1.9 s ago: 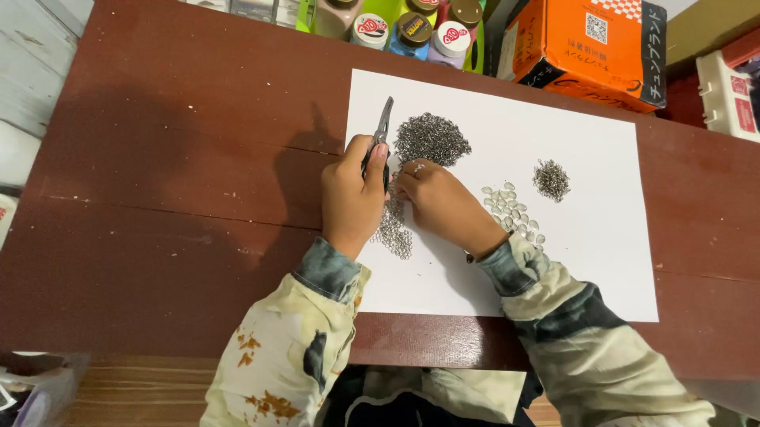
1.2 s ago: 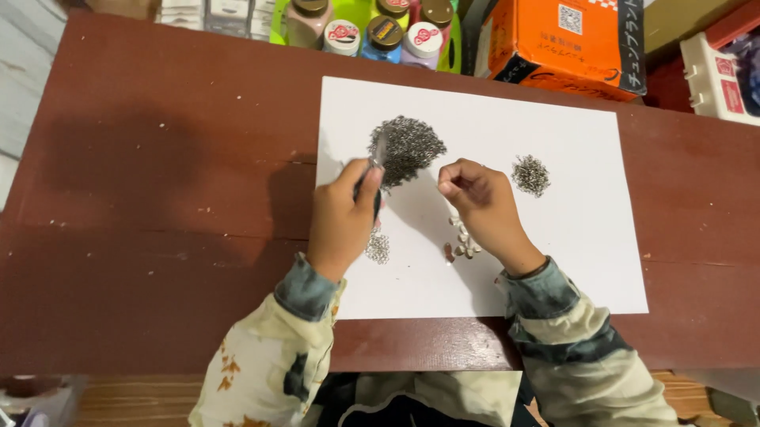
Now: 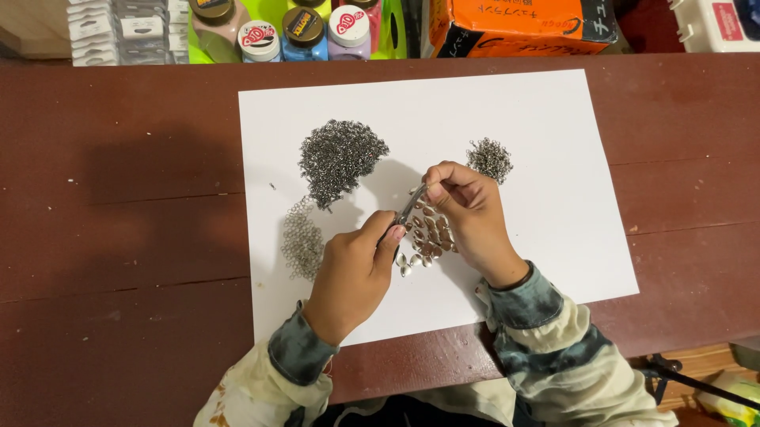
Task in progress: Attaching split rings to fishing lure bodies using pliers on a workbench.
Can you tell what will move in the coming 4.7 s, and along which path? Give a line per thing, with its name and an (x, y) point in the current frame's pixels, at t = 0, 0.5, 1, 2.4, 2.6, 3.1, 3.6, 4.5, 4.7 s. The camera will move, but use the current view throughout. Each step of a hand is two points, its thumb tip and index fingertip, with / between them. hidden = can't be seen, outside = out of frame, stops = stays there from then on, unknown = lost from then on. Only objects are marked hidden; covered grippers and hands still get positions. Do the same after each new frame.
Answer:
black-handled split ring pliers: (397, 224) (398, 225) (399, 228) (396, 232) (394, 232) (397, 234) (394, 236) stops
small metal swivel with split ring: (425, 184) (426, 187) (427, 191) (424, 198) (423, 199) (427, 200) (422, 200) stops
left hand: (396, 228)/(397, 233) (395, 230)/(397, 237) (396, 232)/(400, 242) (395, 241)/(398, 240) (392, 244)/(395, 236) (397, 245)/(397, 233) (394, 247)/(395, 238) (384, 246)/(393, 250) (382, 244)/(393, 250)
right hand: (427, 184)/(425, 193) (427, 186)/(427, 192) (424, 191)/(425, 192) (418, 200)/(420, 195) stops

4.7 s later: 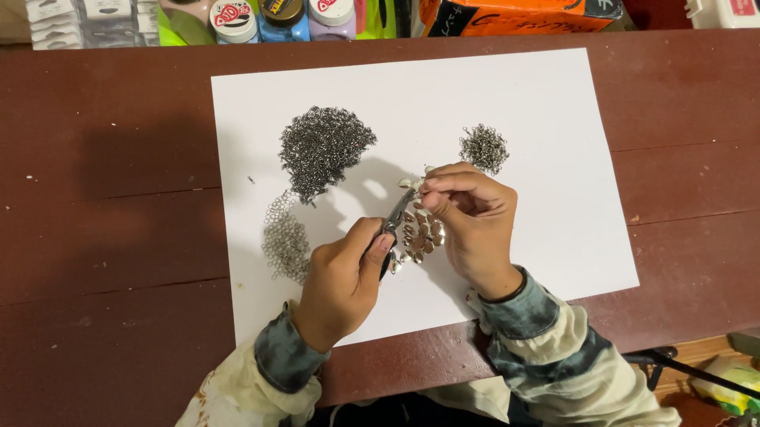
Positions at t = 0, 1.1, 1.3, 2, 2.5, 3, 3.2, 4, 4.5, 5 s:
left hand: (382, 239)/(393, 245) (383, 240)/(397, 254) (383, 239)/(397, 251) (385, 240)/(399, 254) (387, 245)/(401, 262) (382, 242)/(390, 239) (376, 239)/(376, 226) (375, 243)/(374, 228) (378, 251)/(383, 245) (381, 251)/(380, 259)
right hand: (423, 195)/(432, 184) (420, 197)/(434, 156) (419, 197)/(433, 156) (420, 195)/(443, 139) (421, 195)/(448, 132) (418, 195)/(447, 117) (419, 196)/(442, 120) (418, 200)/(439, 114) (417, 203)/(443, 110) (418, 201)/(450, 109)

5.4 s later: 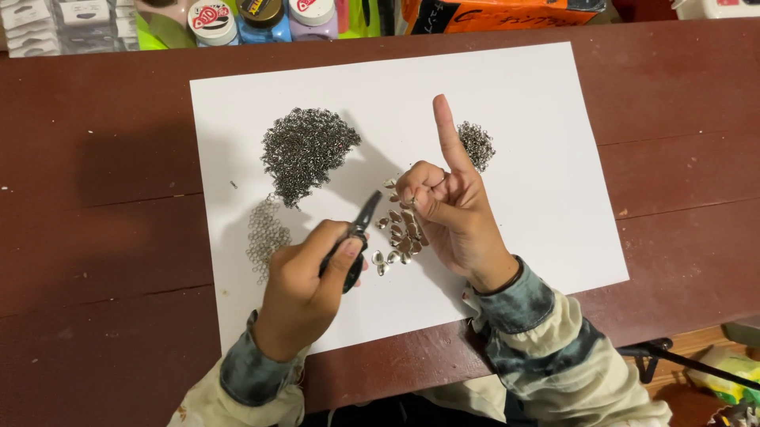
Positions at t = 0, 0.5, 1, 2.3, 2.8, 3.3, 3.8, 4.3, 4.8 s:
black-handled split ring pliers: (355, 235) (378, 243) (370, 236) (234, 196) (307, 205) (493, 134) (449, 117) (264, 181) (240, 188)
small metal swivel with split ring: (413, 203) (413, 206) (407, 194) (330, 226) (395, 192) (531, 134) hidden hidden hidden
left hand: (353, 244)/(361, 258) (374, 255)/(369, 265) (367, 249)/(366, 249) (231, 202)/(251, 207) (331, 219)/(333, 218) (514, 148)/(511, 140) (470, 127)/(470, 120) (280, 183)/(285, 180) (257, 191)/(260, 187)
right hand: (410, 198)/(441, 105) (406, 206)/(434, 106) (403, 203)/(435, 105) (328, 219)/(337, 217) (391, 191)/(400, 186) (528, 132)/(531, 127) (514, 127)/(518, 108) (365, 176)/(357, 163) (347, 160)/(343, 159)

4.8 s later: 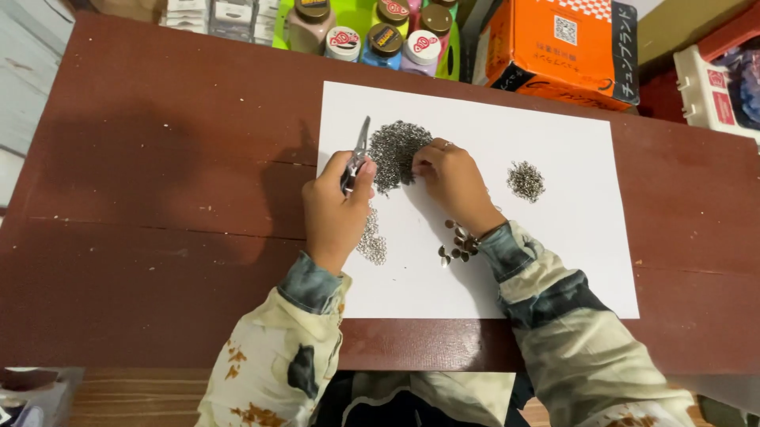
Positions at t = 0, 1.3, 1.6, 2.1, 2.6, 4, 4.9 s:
black-handled split ring pliers: (356, 161) (354, 157) (354, 157) (354, 158) (438, 202) (466, 219) (464, 222)
small metal swivel with split ring: hidden hidden hidden (385, 193) (475, 191) (488, 195) (491, 198)
left hand: (370, 166)/(370, 165) (363, 159)/(362, 161) (364, 161)/(362, 160) (356, 160)/(365, 164) (443, 205)/(449, 209) (466, 223)/(470, 233) (461, 232)/(463, 227)
right hand: (417, 170)/(414, 168) (380, 188)/(380, 193) (380, 187)/(381, 192) (392, 184)/(389, 185) (475, 186)/(476, 190) (486, 193)/(490, 193) (490, 199)/(489, 196)

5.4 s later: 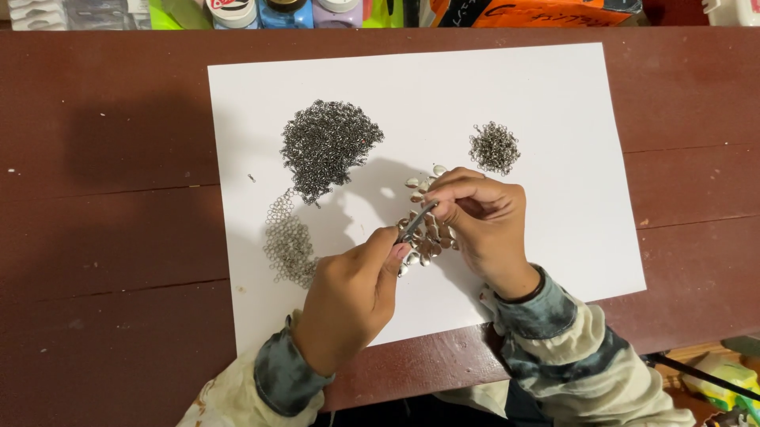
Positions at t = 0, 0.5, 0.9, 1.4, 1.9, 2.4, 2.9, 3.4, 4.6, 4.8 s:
black-handled split ring pliers: (401, 238) (403, 238) (400, 240) (400, 239) (398, 238) (405, 246) (397, 244) (399, 247) (389, 238) (386, 236)
left hand: (399, 254)/(400, 245) (401, 253)/(404, 236) (401, 255)/(403, 242) (399, 252)/(400, 243) (398, 251)/(401, 246) (402, 257)/(407, 264) (381, 249)/(383, 237) (395, 259)/(394, 249) (386, 250)/(385, 243) (385, 249)/(384, 238)
right hand: (433, 203)/(432, 197) (434, 207)/(434, 196) (431, 210)/(433, 199) (437, 204)/(439, 193) (438, 207)/(448, 192) (442, 207)/(450, 182) (439, 212)/(449, 158) (439, 211)/(453, 139) (437, 203)/(444, 160) (444, 198)/(439, 184)

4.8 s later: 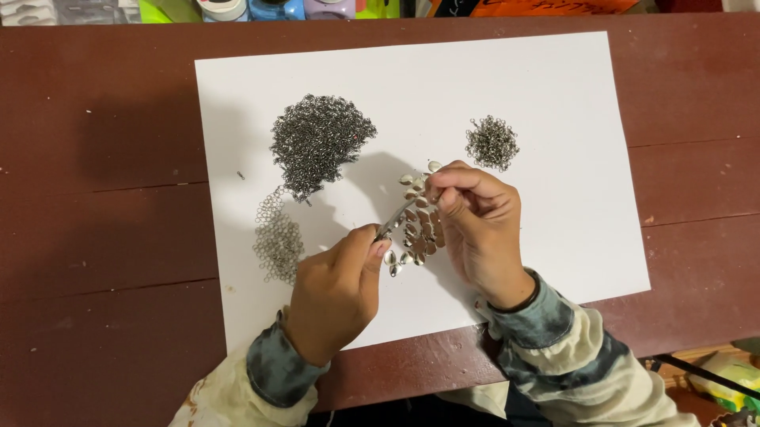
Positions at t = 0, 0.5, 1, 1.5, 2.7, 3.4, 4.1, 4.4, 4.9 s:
black-handled split ring pliers: (381, 235) (260, 205) (214, 192) (226, 188) (221, 192) (226, 195) (227, 194) (275, 226) (368, 250)
small metal swivel with split ring: (427, 196) (417, 203) (318, 200) hidden hidden hidden (323, 211) (363, 205) (399, 194)
left hand: (380, 247)/(380, 236) (257, 210)/(282, 213) (210, 192)/(231, 198) (226, 199)/(243, 198) (220, 206)/(239, 200) (225, 208)/(240, 204) (225, 209)/(243, 205) (276, 232)/(288, 249) (367, 253)/(372, 272)
right hand: (440, 196)/(435, 182) (427, 186)/(422, 201) (310, 204)/(316, 184) (309, 197)/(297, 198) (316, 189)/(306, 195) (319, 186)/(319, 188) (313, 195)/(312, 196) (359, 199)/(363, 209) (399, 199)/(399, 206)

